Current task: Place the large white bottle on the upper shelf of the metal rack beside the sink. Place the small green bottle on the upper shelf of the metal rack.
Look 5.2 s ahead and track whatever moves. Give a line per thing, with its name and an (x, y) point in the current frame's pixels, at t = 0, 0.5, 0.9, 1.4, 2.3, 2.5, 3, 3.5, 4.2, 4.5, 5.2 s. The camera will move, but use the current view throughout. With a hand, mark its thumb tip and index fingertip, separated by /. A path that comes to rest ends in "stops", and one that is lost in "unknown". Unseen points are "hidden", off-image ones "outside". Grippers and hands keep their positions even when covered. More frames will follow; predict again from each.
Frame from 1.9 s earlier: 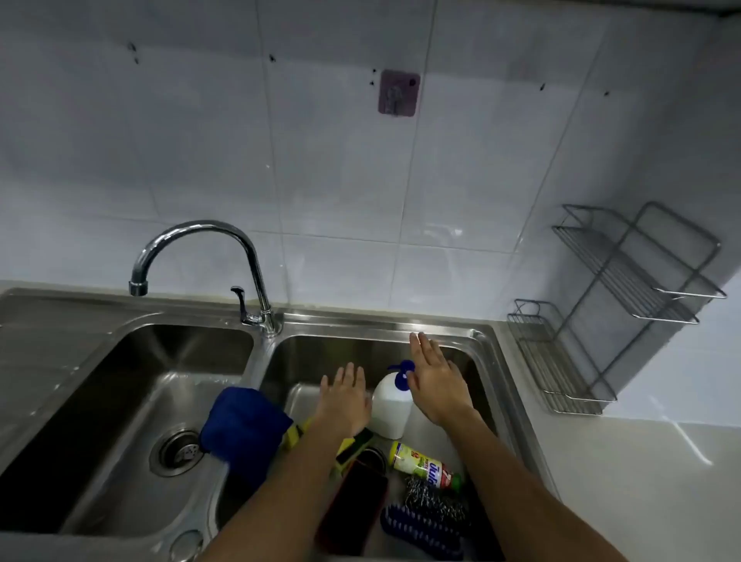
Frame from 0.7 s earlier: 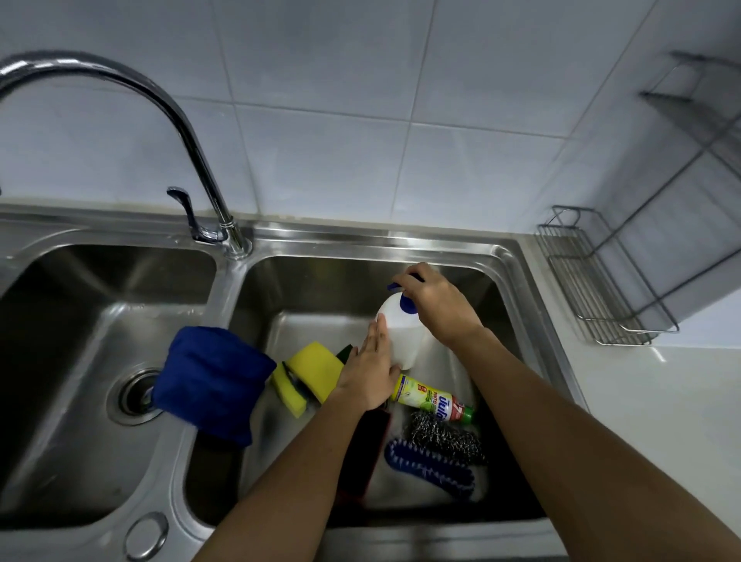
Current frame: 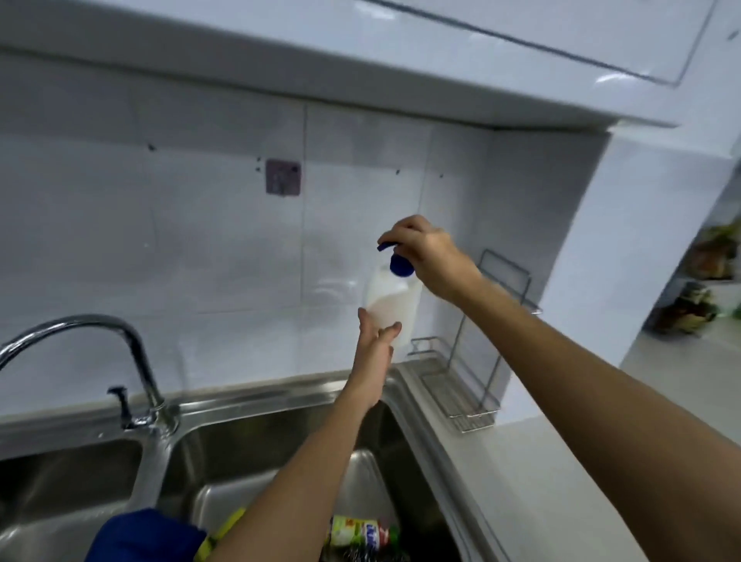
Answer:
large white pump bottle: (391, 299) (488, 236) (499, 248) (488, 252) (472, 243) (468, 239) (464, 236) stops
left hand: (399, 324)/(367, 305) (481, 249)/(480, 241) (497, 261)/(500, 255) (486, 270)/(483, 257) (471, 261)/(457, 249) (472, 262)/(453, 249) (469, 263)/(449, 249) (429, 286)/(417, 263) (311, 476)/(297, 448) (307, 531)/(293, 502) (346, 544)/(344, 508)
right hand: (403, 248)/(382, 244) (492, 182)/(465, 175) (521, 188)/(498, 188) (515, 195)/(495, 181) (486, 297)/(483, 262) (484, 296)/(477, 262) (477, 294)/(468, 263) (464, 276)/(463, 252) (365, 452)/(359, 418) (354, 498)/(348, 461) (392, 540)/(382, 524)

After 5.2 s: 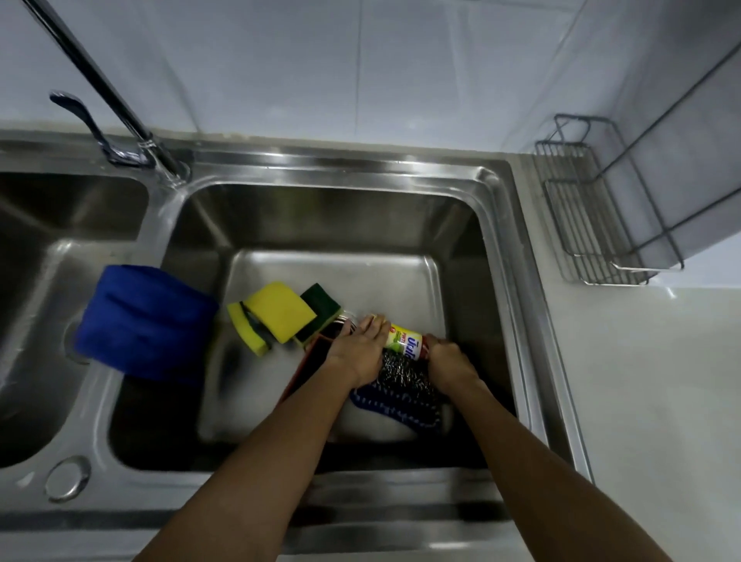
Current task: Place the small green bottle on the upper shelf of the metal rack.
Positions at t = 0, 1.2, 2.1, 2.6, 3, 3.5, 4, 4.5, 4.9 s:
small green dish soap bottle: (404, 342) outside outside outside outside outside outside stops
left hand: (380, 351)/(386, 315) outside outside outside outside outside (691, 22)/outside (373, 317)/(367, 274) (367, 391)/(367, 355)
right hand: (433, 360)/(426, 340) outside outside outside outside outside outside (443, 290)/(452, 235) (419, 373)/(423, 331)

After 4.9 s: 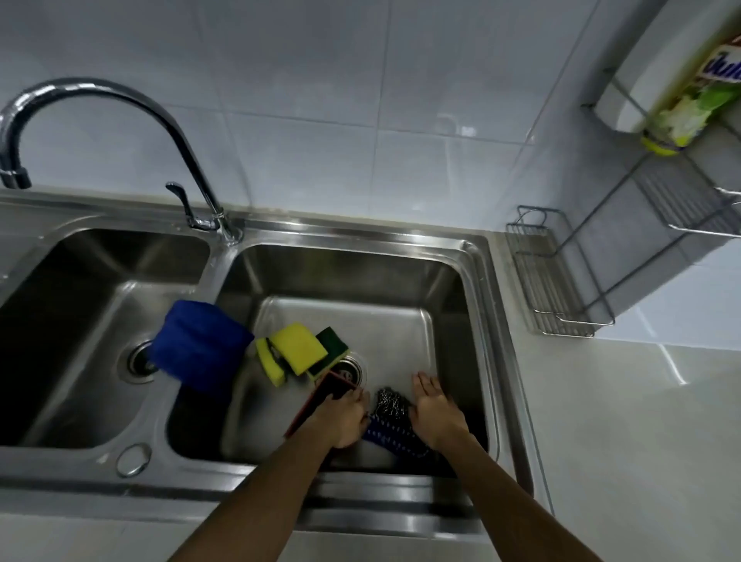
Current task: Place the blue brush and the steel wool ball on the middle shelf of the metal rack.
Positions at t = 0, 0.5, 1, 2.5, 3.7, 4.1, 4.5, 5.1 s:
blue scrub brush: (394, 438) (393, 437) (392, 458) (740, 85) outside (687, 205) (682, 173) (672, 168)
steel wool ball: (394, 407) (395, 405) (400, 406) outside outside outside (740, 132) (728, 145)
left hand: (367, 416)/(368, 387) (362, 427)/(373, 405) (353, 444)/(363, 431) outside/(728, 80) outside/(739, 106) (704, 160)/(686, 144) (695, 174)/(672, 133) (693, 163)/(673, 146)
right hand: (411, 403)/(416, 368) (414, 428)/(413, 395) (412, 416)/(424, 405) outside outside outside outside outside/(732, 181)

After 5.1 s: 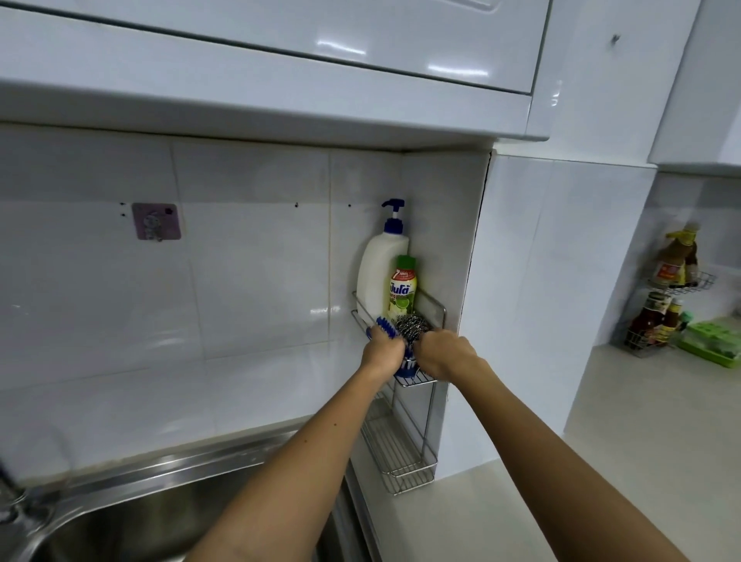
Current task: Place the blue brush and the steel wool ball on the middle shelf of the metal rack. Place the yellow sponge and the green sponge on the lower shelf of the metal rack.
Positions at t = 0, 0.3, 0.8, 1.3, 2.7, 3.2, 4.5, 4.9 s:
left hand: (399, 343)/(394, 331) (398, 342)/(388, 333) (356, 388)/(347, 360) (213, 521)/(214, 478) outside outside outside outside
right hand: (424, 345)/(427, 346) (416, 350)/(421, 329) (398, 390)/(409, 352) (264, 495)/(278, 448) outside outside outside outside

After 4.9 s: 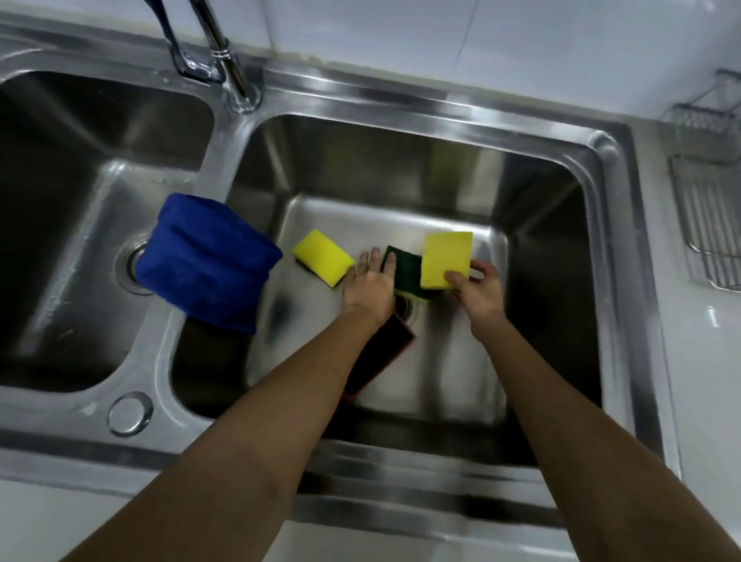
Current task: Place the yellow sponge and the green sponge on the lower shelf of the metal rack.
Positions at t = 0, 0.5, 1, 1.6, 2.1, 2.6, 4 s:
yellow sponge with green pad: (446, 260) (494, 260) outside outside outside outside outside
green and yellow sponge: (406, 271) (422, 250) (666, 91) outside outside (707, 127) (707, 127)
left hand: (384, 287)/(386, 249) (414, 268)/(405, 241) (713, 76)/(661, 79) outside outside (737, 151)/(736, 126) (521, 255)/(497, 217)
right hand: (444, 274)/(463, 264) (511, 279)/(504, 259) outside outside outside outside (663, 162)/(664, 125)

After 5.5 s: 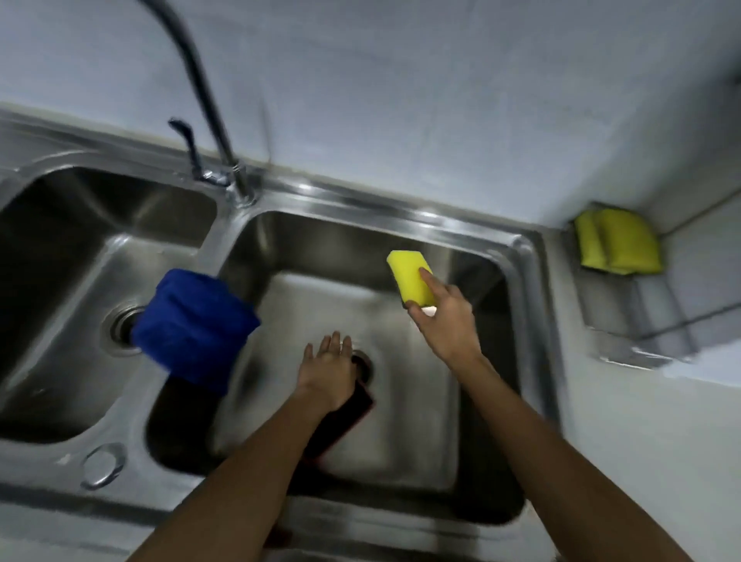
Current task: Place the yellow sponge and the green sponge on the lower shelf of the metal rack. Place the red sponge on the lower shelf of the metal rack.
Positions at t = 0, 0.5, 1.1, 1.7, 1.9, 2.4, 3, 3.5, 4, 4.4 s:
yellow sponge with green pad: (411, 278) (678, 234) (635, 229) (644, 231) stops
red and black sponge: (342, 419) (342, 419) (342, 419) (342, 419) (342, 419) (337, 419) (332, 412) (447, 313) (707, 325) (696, 336)
left hand: (349, 364)/(346, 330) (610, 293)/(589, 269) (624, 254)/(606, 247) (578, 267)/(559, 254) (482, 294)/(468, 283) (318, 429)/(300, 392) (327, 440)/(303, 402) (452, 337)/(430, 297) (696, 333)/(671, 296) (678, 331)/(648, 327)
right hand: (410, 303)/(424, 268) (675, 254)/(708, 228) (642, 246)/(661, 227) (660, 260)/(681, 232) (591, 270)/(604, 235) (381, 379)/(380, 339) (358, 400)/(354, 398) (467, 310)/(469, 298) (735, 311)/(719, 323) (707, 307)/(702, 320)

